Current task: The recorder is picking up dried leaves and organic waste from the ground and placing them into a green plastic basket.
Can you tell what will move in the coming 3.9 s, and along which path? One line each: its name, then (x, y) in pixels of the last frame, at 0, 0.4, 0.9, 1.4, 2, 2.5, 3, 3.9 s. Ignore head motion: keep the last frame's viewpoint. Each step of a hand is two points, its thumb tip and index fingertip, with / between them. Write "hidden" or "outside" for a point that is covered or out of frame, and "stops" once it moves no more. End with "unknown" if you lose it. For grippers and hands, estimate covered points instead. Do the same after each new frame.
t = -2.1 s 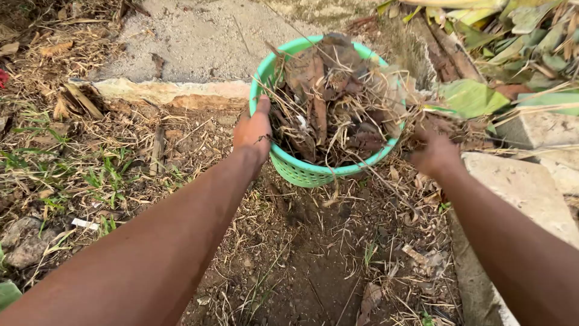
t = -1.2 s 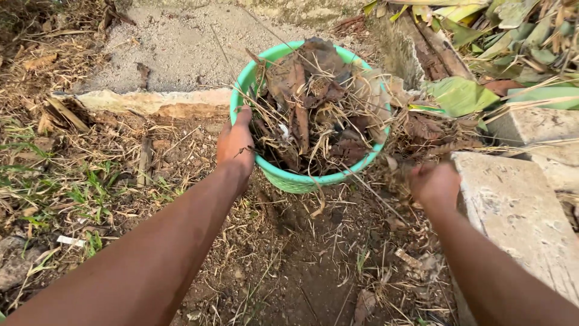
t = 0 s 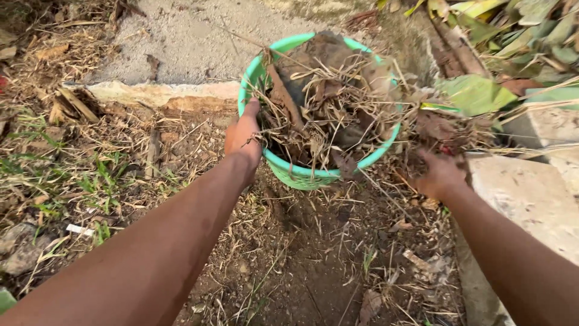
bunch of long brown dried leaves: (445, 129) (445, 129) (452, 133) (344, 30) (336, 90) stops
right hand: (413, 184)/(421, 150) (428, 200)/(412, 177) (430, 149)/(430, 145) (342, 42)/(346, 34) (422, 49)/(419, 37) (403, 198)/(400, 171) (407, 208)/(419, 185) (373, 225)/(379, 207)

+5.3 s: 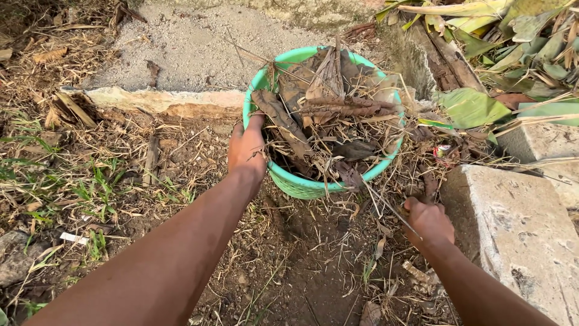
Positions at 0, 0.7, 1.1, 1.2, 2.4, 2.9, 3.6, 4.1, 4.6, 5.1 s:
red and yellow packet: hidden (420, 77) (376, 108) stops
clump of dry twigs and soil: hidden hidden hidden hidden (411, 178) (405, 174) (413, 152) (406, 90) (345, 144) hidden
left hand: (258, 114)/(253, 122) (268, 111)/(248, 126) (268, 114)/(254, 129) (268, 112)/(254, 128) (266, 117)/(264, 120) (263, 119)/(245, 125) (263, 115)/(255, 120) (271, 109)/(253, 127) (264, 112)/(255, 129) (258, 106)/(254, 110)
right hand: (411, 220)/(409, 214) (395, 77)/(403, 62) (454, 77)/(455, 67) (464, 113)/(464, 117) (403, 204)/(415, 173) (368, 208)/(385, 178) (398, 163)/(407, 162) (394, 105)/(395, 93) (372, 125)/(351, 75) (380, 229)/(378, 197)

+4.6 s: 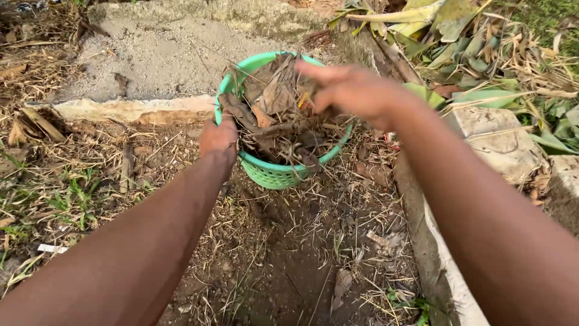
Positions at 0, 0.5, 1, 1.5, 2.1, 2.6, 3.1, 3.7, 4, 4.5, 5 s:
green plastic basket: (284, 120) (281, 112) (281, 113) (284, 111) (238, 143) (239, 138) (239, 136) (238, 140) (235, 139) (236, 141) (219, 142)
handful of dry straw: hidden (336, 204) (318, 210) (350, 98) (241, 118) hidden hidden hidden hidden hidden hidden
handful of dead leaf scraps: hidden hidden hidden hidden hidden (343, 170) (331, 169) (341, 73) (223, 114) (221, 108) (221, 108)
left hand: (226, 109)/(220, 126) (220, 104)/(218, 109) (219, 107)/(213, 112) (224, 106)/(221, 114) (165, 126)/(169, 126) (165, 124)/(165, 122) (162, 131)/(162, 129) (165, 130)/(165, 131) (167, 130)/(165, 127) (163, 139)/(164, 134) (145, 136)/(155, 135)
right hand: (314, 109)/(293, 69) (340, 205)/(337, 178) (326, 239)/(317, 224) (358, 88)/(360, 89) (330, 73)/(319, 66) (323, 179)/(329, 147) (322, 185)/(325, 168) (334, 89)/(344, 94) (241, 124)/(243, 112) (326, 63)/(320, 62) (340, 163)/(354, 126)

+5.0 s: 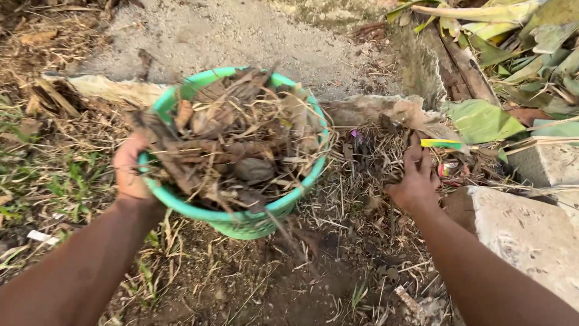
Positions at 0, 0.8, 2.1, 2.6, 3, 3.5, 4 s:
green and yellow wrapper: (441, 144) (441, 144) (441, 144) (441, 144) (441, 144) (426, 149) (414, 153)
broad brown dried leaf with straw: (398, 149) (392, 147) (283, 106) stops
left hand: (144, 137)/(157, 137) (140, 136)/(152, 133) (161, 146)/(167, 149) (148, 141)/(158, 141) (143, 137)/(155, 138) (148, 139)/(154, 146) (147, 144)/(146, 157)
right hand: (384, 190)/(409, 145) (405, 174)/(409, 156) (411, 102)/(410, 85) (393, 187)/(410, 160) (398, 178)/(403, 164) (392, 171)/(400, 163) (417, 175)/(420, 173)

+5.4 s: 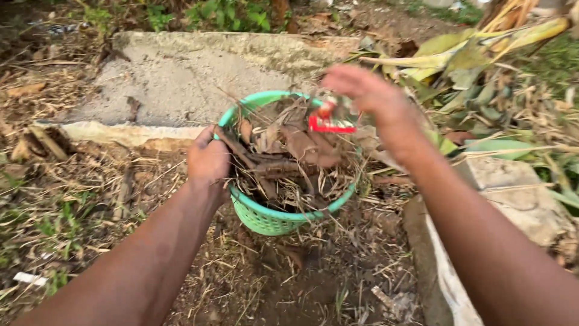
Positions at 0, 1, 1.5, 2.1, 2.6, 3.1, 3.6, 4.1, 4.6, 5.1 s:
green plastic basket: (286, 161) (287, 157) (285, 160) (286, 173) (286, 199) (281, 204) (279, 204) (272, 204) (275, 203) (270, 206)
red and white wrapper: (330, 120) (326, 261) stops
green and yellow wrapper: hidden hidden (375, 176) (302, 112) (314, 161) (274, 199) stops
left hand: (227, 130)/(232, 119) (225, 129)/(229, 128) (227, 133)/(227, 127) (232, 138)/(227, 133) (233, 146)/(228, 141) (228, 160)/(228, 148) (222, 168)/(222, 152) (220, 168)/(218, 154) (207, 180)/(211, 160) (201, 176)/(204, 158)
right hand: (357, 103)/(334, 66) (341, 187)/(349, 192) (392, 158)/(396, 143) (333, 106)/(334, 92) (293, 138)/(275, 124) (278, 198)/(262, 188) (286, 172)/(247, 168) (280, 219)/(271, 206) (278, 216)/(273, 207) (345, 94)/(348, 100)

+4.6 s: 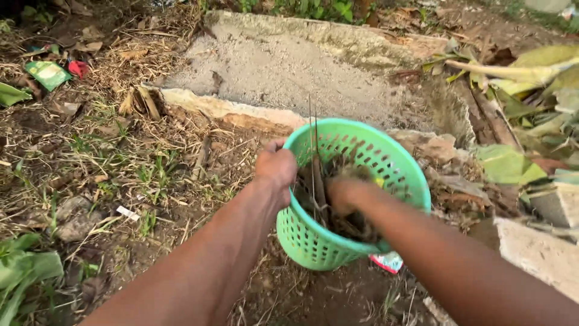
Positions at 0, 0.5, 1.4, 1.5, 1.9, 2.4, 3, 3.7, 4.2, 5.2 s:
green plastic basket: (348, 194) (341, 196) (321, 170) (321, 171) (320, 170) (323, 172) (324, 172) (327, 169) (321, 171) (323, 174)
red and white wrapper: (386, 262) (386, 262) (374, 256) (375, 255) (369, 258) (427, 163) (380, 166) (307, 171) stops
left hand: (289, 160)/(293, 142) (282, 156)/(286, 139) (265, 153)/(264, 135) (264, 154)/(265, 138) (262, 147)/(263, 136) (265, 144)/(266, 135) (267, 143)/(267, 132) (267, 144)/(272, 131) (263, 145)/(270, 136) (272, 147)/(272, 136)
right hand: (342, 206)/(337, 197) (449, 96)/(448, 103) (377, 271)/(372, 252) (383, 269)/(376, 241) (378, 260)/(368, 254) (428, 160)/(429, 164) (305, 192)/(296, 181) (483, 153)/(494, 146) (322, 302)/(318, 278) (405, 141)/(403, 129)

